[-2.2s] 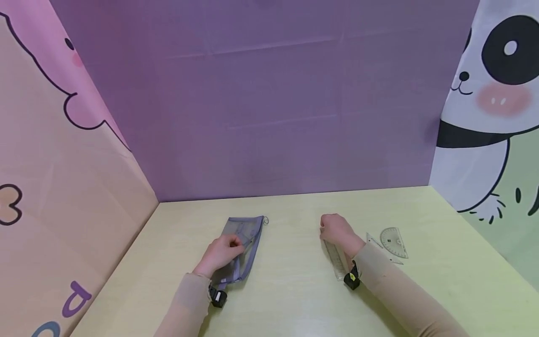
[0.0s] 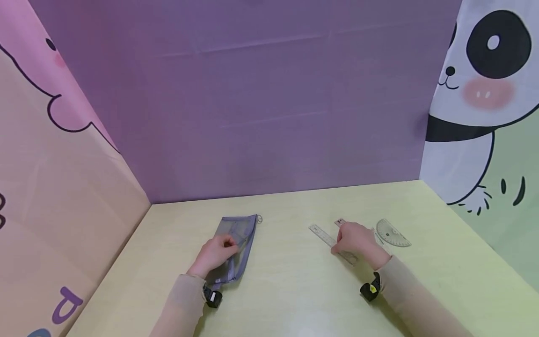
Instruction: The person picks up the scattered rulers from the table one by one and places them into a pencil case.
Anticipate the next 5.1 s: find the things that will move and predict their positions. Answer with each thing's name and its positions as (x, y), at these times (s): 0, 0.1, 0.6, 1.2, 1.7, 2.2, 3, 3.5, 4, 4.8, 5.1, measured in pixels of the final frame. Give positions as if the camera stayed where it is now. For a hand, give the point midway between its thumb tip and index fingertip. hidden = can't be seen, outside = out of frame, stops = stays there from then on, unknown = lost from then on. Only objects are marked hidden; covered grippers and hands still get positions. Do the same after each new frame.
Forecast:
clear straight ruler: (332, 243) (328, 245) (328, 245) (329, 247) (330, 249) (330, 251) (328, 253) (327, 253) (326, 256) (316, 247) (315, 241)
right hand: (326, 246) (325, 247) (327, 247) (331, 251) (320, 237) (319, 237) (319, 238) (313, 240) (312, 237) (323, 235) (323, 234)

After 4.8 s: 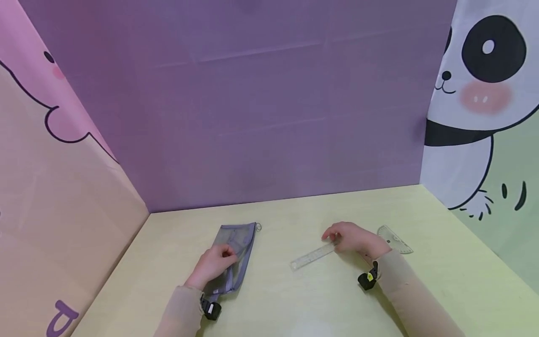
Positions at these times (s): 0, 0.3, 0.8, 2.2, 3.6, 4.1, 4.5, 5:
clear straight ruler: (316, 255) (315, 248) stops
right hand: (323, 242) (323, 241) (323, 239) (328, 240) (333, 245) (331, 247) (334, 243) (331, 242)

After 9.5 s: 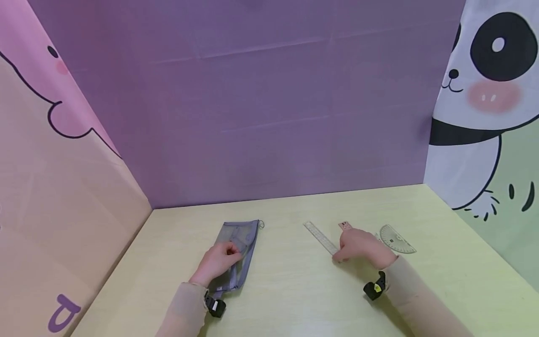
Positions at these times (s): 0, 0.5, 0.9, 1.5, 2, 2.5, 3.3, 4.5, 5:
clear straight ruler: (324, 241) (324, 241) (323, 242) (325, 254) (325, 252) (313, 250) (308, 247) (336, 245) (335, 246)
right hand: (330, 253) (309, 229) (306, 233) (311, 239) (313, 237) (322, 234) (323, 240) (319, 238) (315, 241)

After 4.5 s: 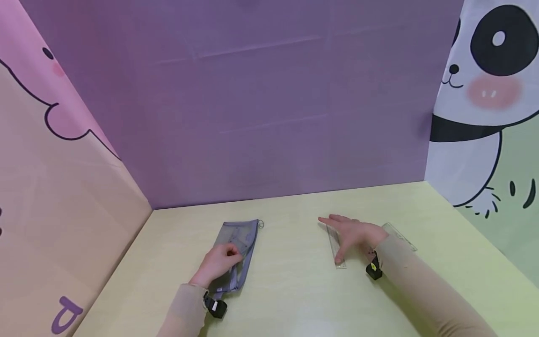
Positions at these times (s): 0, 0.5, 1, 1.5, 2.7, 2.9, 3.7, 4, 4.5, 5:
pink translucent ruler: hidden hidden hidden hidden (367, 249) (367, 249) (360, 238) (366, 232) (370, 226) (366, 232)
right hand: (318, 238) (315, 240) (311, 237) (312, 237) (352, 244) (353, 245) (349, 241) (349, 231) (352, 222) (349, 221)

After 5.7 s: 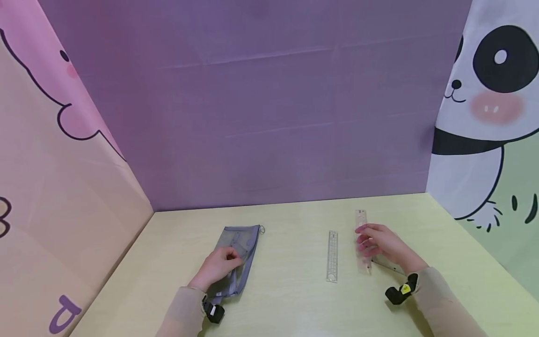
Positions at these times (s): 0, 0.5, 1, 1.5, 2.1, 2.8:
pink translucent ruler: (363, 242) (357, 245) (336, 244) (303, 248) (265, 255) (248, 247)
right hand: (348, 230) (341, 234) (324, 233) (293, 237) (257, 245) (238, 246)

